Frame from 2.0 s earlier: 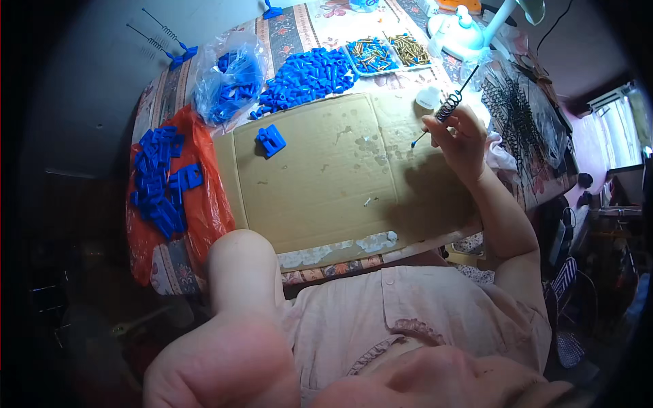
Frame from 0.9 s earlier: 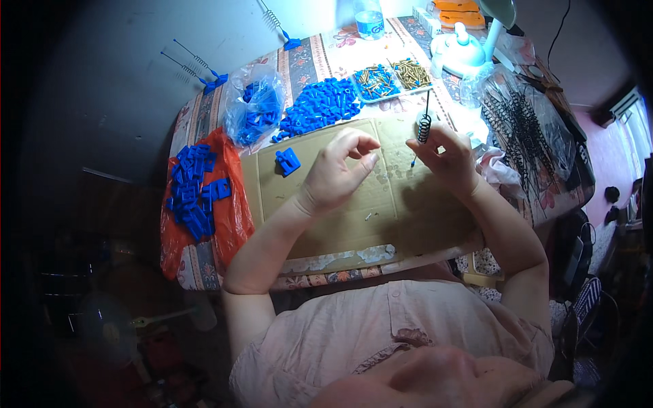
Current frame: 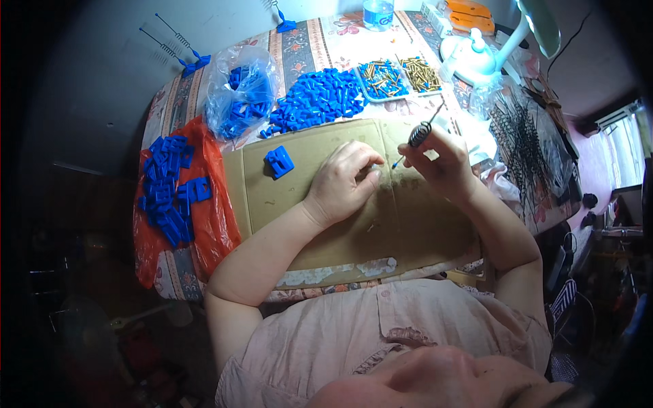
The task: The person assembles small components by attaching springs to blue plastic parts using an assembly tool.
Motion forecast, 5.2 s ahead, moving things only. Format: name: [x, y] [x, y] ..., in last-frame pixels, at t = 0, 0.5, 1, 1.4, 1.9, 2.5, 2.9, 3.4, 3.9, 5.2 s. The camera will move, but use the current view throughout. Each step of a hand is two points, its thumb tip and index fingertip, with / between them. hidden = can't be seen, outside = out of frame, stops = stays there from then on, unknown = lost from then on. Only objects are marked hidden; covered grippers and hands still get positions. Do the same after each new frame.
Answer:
black coiled wire antenna with blue tip: [419, 135] [420, 140] [421, 140] [421, 139] [420, 139] [421, 139] [421, 138] [423, 137] [457, 137] [453, 121]
left hand: [374, 173]/[376, 163] [375, 176]/[378, 165] [377, 176]/[380, 164] [377, 176]/[379, 165] [377, 176]/[379, 165] [377, 176]/[379, 165] [376, 176]/[379, 165] [378, 176]/[380, 164] [390, 181]/[385, 173] [390, 186]/[382, 180]
right hand: [400, 151]/[414, 152] [399, 155]/[415, 156] [399, 155]/[416, 157] [400, 155]/[414, 156] [399, 155]/[415, 156] [401, 154]/[415, 156] [399, 155]/[418, 157] [400, 153]/[418, 156] [433, 148]/[429, 138] [440, 134]/[426, 126]

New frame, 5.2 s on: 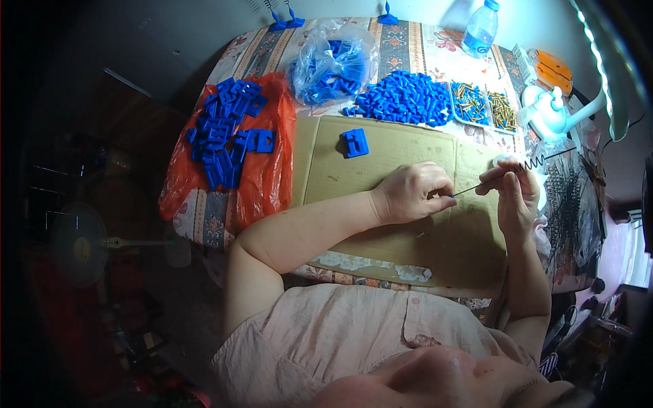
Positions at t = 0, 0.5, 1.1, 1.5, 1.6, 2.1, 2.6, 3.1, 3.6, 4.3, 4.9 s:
black coiled wire antenna with blue tip: [525, 165] [466, 177] [459, 193] stops
blue plastic square base: [355, 143] [359, 144] [364, 146] [419, 165] [428, 159] [435, 155] [430, 155] stops
small white glue bottle: [503, 161] [503, 161] [503, 161] [503, 161] [505, 162] [496, 173] [479, 165] [479, 158] stops
left hand: [450, 203]/[445, 194] [406, 126]/[408, 108] [362, 142]/[360, 132] [416, 162]/[415, 157] [425, 158]/[423, 151] [432, 162]/[430, 146] [425, 166]/[427, 145] stops
right hand: [511, 172]/[500, 160] [462, 189]/[462, 170] [471, 196]/[480, 180] [508, 178]/[517, 172] [504, 173]/[515, 165] [490, 184]/[493, 170] [475, 179]/[476, 157] [478, 169]/[476, 147] stops

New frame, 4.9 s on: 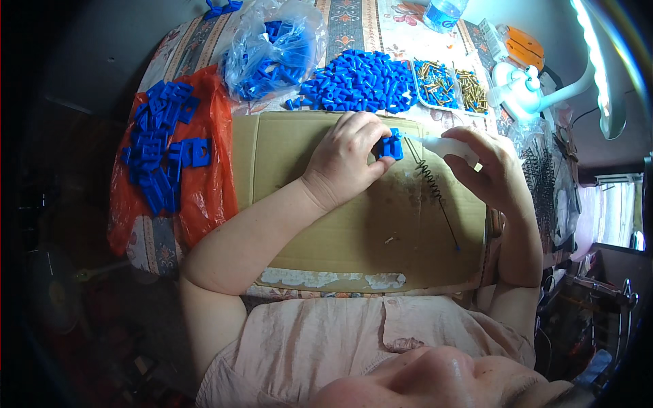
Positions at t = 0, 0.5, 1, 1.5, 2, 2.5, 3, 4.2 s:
small white glue bottle: [452, 149] [457, 146] [462, 147] [453, 150] [454, 150] [454, 150] [453, 151] [473, 139]
right hand: [452, 159]/[449, 137] [455, 158]/[453, 133] [460, 156]/[457, 135] [451, 161]/[448, 139] [450, 160]/[447, 138] [450, 160]/[448, 137] [451, 163]/[448, 138] [473, 148]/[461, 120]

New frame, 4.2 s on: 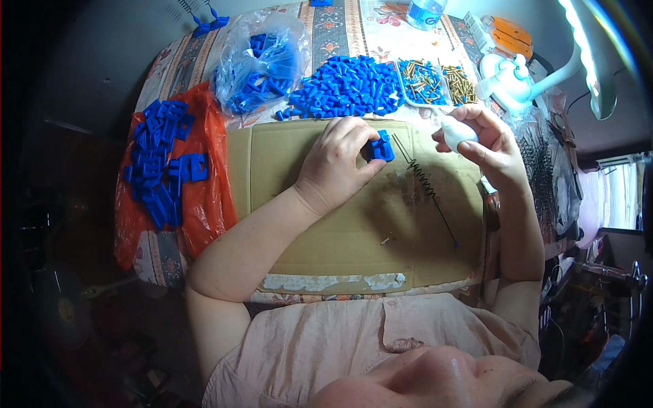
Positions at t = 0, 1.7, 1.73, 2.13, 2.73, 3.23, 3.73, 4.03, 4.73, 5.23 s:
small white glue bottle: [458, 134] [466, 145] stops
white tissue: hidden hidden hidden [501, 170] [514, 157] [416, 145] [405, 143] [402, 143] stops
right hand: [460, 143]/[447, 116] [477, 154]/[491, 122] [481, 155]/[496, 123] [538, 168]/[540, 161] [517, 173]/[520, 164] [417, 153]/[420, 142] [407, 142]/[409, 139] stops

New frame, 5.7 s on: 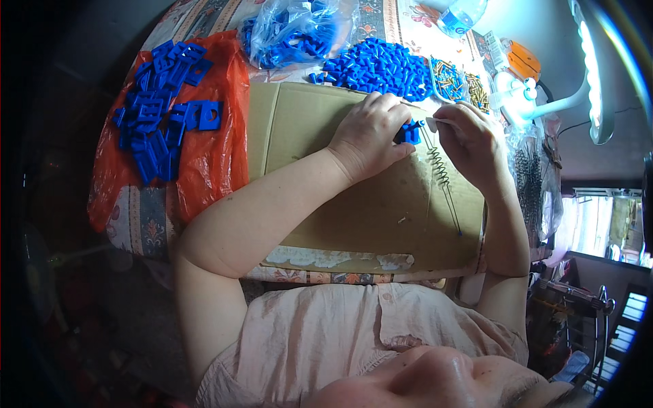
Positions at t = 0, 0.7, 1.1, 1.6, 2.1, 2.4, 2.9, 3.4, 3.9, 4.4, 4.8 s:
black coiled wire antenna with blue tip: [440, 171] [440, 171] [440, 171] [440, 171] [440, 171] [440, 171] [437, 167] [437, 181] [475, 124] [514, 138] [508, 140]
white tissue: [437, 123] [450, 134] [470, 163] [505, 180] [504, 171] [493, 187] hidden hidden hidden [487, 163] [487, 163]
left hand: [406, 145]/[404, 122] [405, 145]/[402, 122] [399, 144]/[398, 121] [393, 144]/[395, 120] [391, 142]/[393, 119] [391, 142]/[393, 119] [397, 142]/[397, 121] [399, 144]/[398, 120] [400, 145]/[398, 121] [391, 133]/[397, 112] [398, 91]/[394, 83]
right hand: [438, 123]/[442, 120] [451, 136]/[453, 129] [464, 167]/[468, 159] [510, 166]/[510, 162] [513, 152]/[507, 147] [491, 175]/[487, 169] [453, 183]/[448, 166] [444, 187]/[439, 178] [457, 131]/[463, 116] [495, 140]/[503, 125] [494, 143]/[499, 130]

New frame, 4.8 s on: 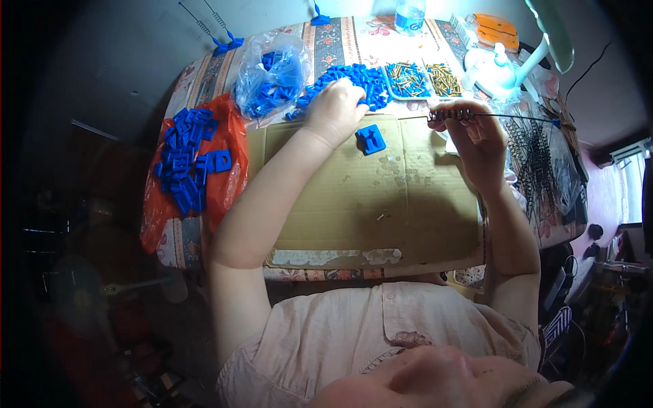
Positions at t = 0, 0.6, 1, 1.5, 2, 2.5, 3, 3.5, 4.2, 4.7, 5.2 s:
black coiled wire antenna with blue tip: [459, 114] [477, 116] [472, 131] [466, 134] [444, 142] [452, 140] [449, 139] [441, 126] [408, 99] [401, 105] [400, 105]
small blue plastic sleeve: hidden [371, 95] [380, 131] [386, 138] [402, 148] [404, 150] [411, 153] [397, 147] [383, 121] [378, 125] [378, 125]
left hand: [365, 106]/[361, 99] [368, 91]/[364, 90] [388, 138]/[383, 127] [389, 145]/[384, 135] [401, 154]/[397, 144] [402, 158]/[394, 148] [404, 152]/[391, 135] [389, 132]/[387, 129] [376, 147]/[360, 123] [375, 151]/[363, 132] [375, 151]/[364, 132]
right hand: [445, 123]/[445, 108] [458, 122]/[460, 106] [451, 138]/[456, 118] [448, 139]/[450, 121] [429, 153]/[429, 138] [422, 160]/[417, 138] [412, 162]/[408, 141] [403, 149]/[405, 134] [390, 119]/[387, 110] [385, 126]/[381, 113] [385, 124]/[380, 113]

